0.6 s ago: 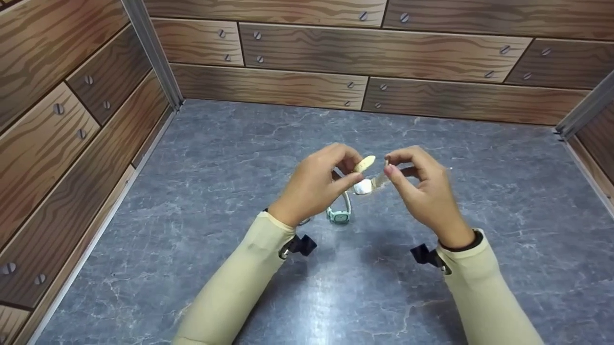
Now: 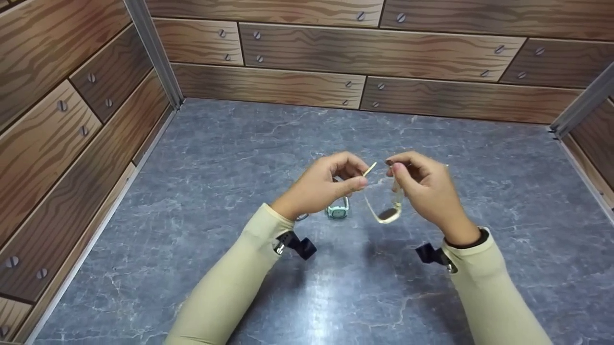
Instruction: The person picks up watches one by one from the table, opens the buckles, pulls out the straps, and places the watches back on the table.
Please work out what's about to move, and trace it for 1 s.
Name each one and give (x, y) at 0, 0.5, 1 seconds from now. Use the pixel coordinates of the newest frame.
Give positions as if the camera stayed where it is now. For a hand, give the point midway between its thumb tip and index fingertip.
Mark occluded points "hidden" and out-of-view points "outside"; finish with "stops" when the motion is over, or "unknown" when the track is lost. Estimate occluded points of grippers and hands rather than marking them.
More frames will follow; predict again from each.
cream-colored wristwatch: (385, 203) (376, 205) (368, 202)
left hand: (375, 181) (369, 185) (363, 187)
right hand: (395, 170) (384, 185) (378, 186)

